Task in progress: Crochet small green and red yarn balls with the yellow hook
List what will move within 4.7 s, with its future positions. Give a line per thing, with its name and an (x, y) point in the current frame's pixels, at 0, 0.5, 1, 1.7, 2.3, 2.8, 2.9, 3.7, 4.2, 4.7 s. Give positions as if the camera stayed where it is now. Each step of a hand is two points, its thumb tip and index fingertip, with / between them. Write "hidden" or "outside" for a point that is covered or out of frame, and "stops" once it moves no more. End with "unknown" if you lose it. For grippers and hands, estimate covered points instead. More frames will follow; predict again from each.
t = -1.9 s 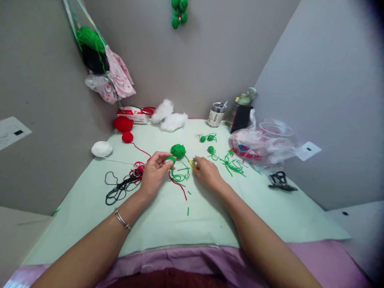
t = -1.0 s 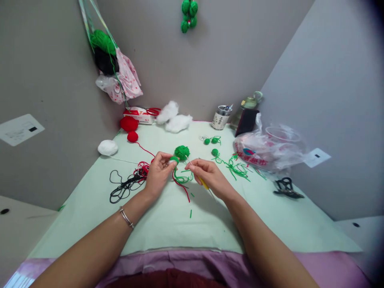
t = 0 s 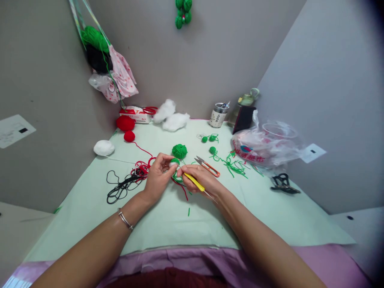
yellow crochet hook: (194, 182) (186, 183) (195, 186) (192, 166) (193, 164) (195, 163) (195, 163) (191, 182) (197, 179) (192, 179)
left hand: (179, 165)/(174, 161) (181, 163)/(175, 163) (178, 160)/(175, 157) (181, 172)/(185, 166) (188, 170)/(185, 162) (186, 165)/(185, 160) (187, 167)/(184, 161) (182, 165)/(181, 160) stops
right hand: (180, 168)/(179, 177) (177, 173)/(183, 180) (181, 165)/(180, 175) (179, 165)/(187, 167) (181, 164)/(185, 163) (183, 162)/(185, 163) (182, 163)/(185, 163) (182, 172)/(178, 177) (184, 165)/(181, 172) (181, 168)/(179, 176)

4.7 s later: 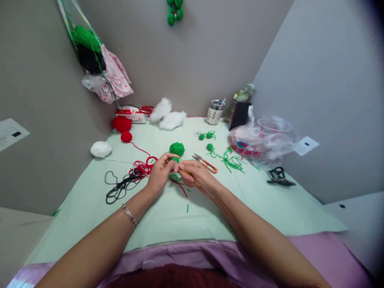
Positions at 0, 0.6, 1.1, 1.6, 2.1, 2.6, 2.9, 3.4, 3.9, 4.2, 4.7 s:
small green stuffed crochet piece: (176, 162) (170, 156) (175, 151) (182, 176) (187, 188) (185, 187) (182, 188) (183, 184) (180, 186) stops
left hand: (179, 161)/(180, 159) (172, 155)/(173, 153) (178, 150)/(177, 147) (184, 174)/(185, 169) (193, 189)/(188, 185) (181, 188)/(180, 186) (186, 190)/(177, 188) (183, 180)/(177, 183) (184, 183)/(176, 185) (182, 183)/(175, 184) (182, 186)/(174, 188)
right hand: (179, 165)/(178, 173) (186, 180)/(189, 182) (179, 159)/(181, 171) (191, 175)/(190, 179) (190, 189)/(195, 200) (184, 189)/(188, 202) (186, 191)/(191, 204) (183, 192)/(184, 200) (183, 198)/(180, 206) (182, 190)/(186, 203) (185, 195)/(183, 205)

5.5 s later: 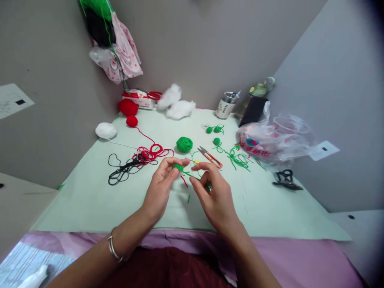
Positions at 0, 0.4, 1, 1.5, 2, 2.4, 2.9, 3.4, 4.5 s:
yellow crochet hook: (197, 162) (197, 162) (197, 162) (197, 162) (197, 162) (197, 162) (197, 162) (198, 161) (207, 201)
small green stuffed crochet piece: (178, 168) (185, 171) (184, 170) (182, 169) (183, 171) (186, 172) (182, 170) (166, 159) (179, 166)
left hand: (180, 166)/(182, 166) (188, 168)/(193, 166) (189, 171)/(193, 166) (186, 168)/(185, 163) (190, 174)/(189, 168) (191, 176)/(196, 167) (187, 170)/(187, 169) (171, 156)/(174, 157) (183, 168)/(187, 165)
right hand: (192, 179)/(193, 172) (188, 178)/(186, 184) (188, 174)/(190, 183) (185, 181)/(182, 189) (196, 174)/(199, 175) (190, 176)/(190, 187) (183, 174)/(185, 188) (206, 164)/(199, 160) (188, 180)/(184, 187)

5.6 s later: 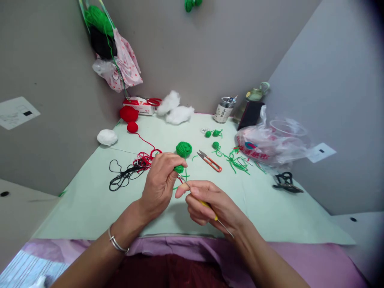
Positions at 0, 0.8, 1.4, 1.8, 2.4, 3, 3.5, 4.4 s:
yellow crochet hook: (208, 210) (204, 165) stops
small green stuffed crochet piece: (179, 169) (173, 161) (183, 170) (183, 173) (189, 174) (182, 172) (183, 168) (149, 146)
left hand: (179, 166)/(187, 166) (179, 161)/(181, 158) (187, 169)/(187, 168) (188, 173)/(185, 171) (190, 170)/(185, 173) (186, 172)/(182, 168) (187, 172)/(186, 166) (156, 145)/(152, 144)
right hand: (187, 193)/(173, 208) (183, 172)/(185, 186) (185, 175)/(190, 186) (187, 177)/(190, 188) (187, 176)/(190, 186) (184, 180)/(184, 188) (185, 168)/(190, 182) (210, 165)/(202, 169)

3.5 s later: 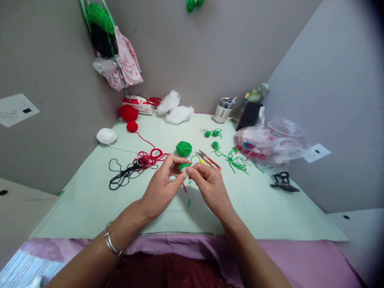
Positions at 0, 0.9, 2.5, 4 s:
yellow crochet hook: (203, 162) (203, 162) (203, 162) (224, 182)
small green stuffed crochet piece: (184, 167) (150, 145) (176, 169) (195, 186)
left hand: (189, 171)/(188, 165) (157, 145)/(153, 143) (181, 167)/(180, 166) (203, 184)/(200, 183)
right hand: (186, 168)/(191, 181) (212, 164)/(203, 169) (212, 184)/(204, 183) (218, 182)/(209, 180)

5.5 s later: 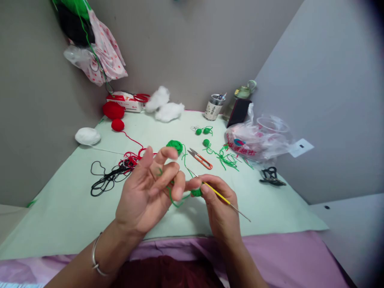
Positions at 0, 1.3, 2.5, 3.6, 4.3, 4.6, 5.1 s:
yellow crochet hook: (217, 194) (219, 194) (237, 199) (238, 197) (235, 205) (227, 190) (231, 192)
small green stuffed crochet piece: (197, 192) (193, 184) (201, 193) (198, 196) stops
left hand: (161, 143)/(175, 158) (195, 187)/(194, 158) (205, 199)/(194, 158) (203, 202)/(190, 153) (201, 198)/(185, 153) (202, 198)/(191, 154) (201, 201)/(192, 157)
right hand: (201, 184)/(199, 179) (204, 181)/(201, 174) (214, 188)/(213, 185) (220, 192)/(211, 190) (214, 194)/(210, 190) (220, 187)/(213, 185) (221, 189)/(215, 188)

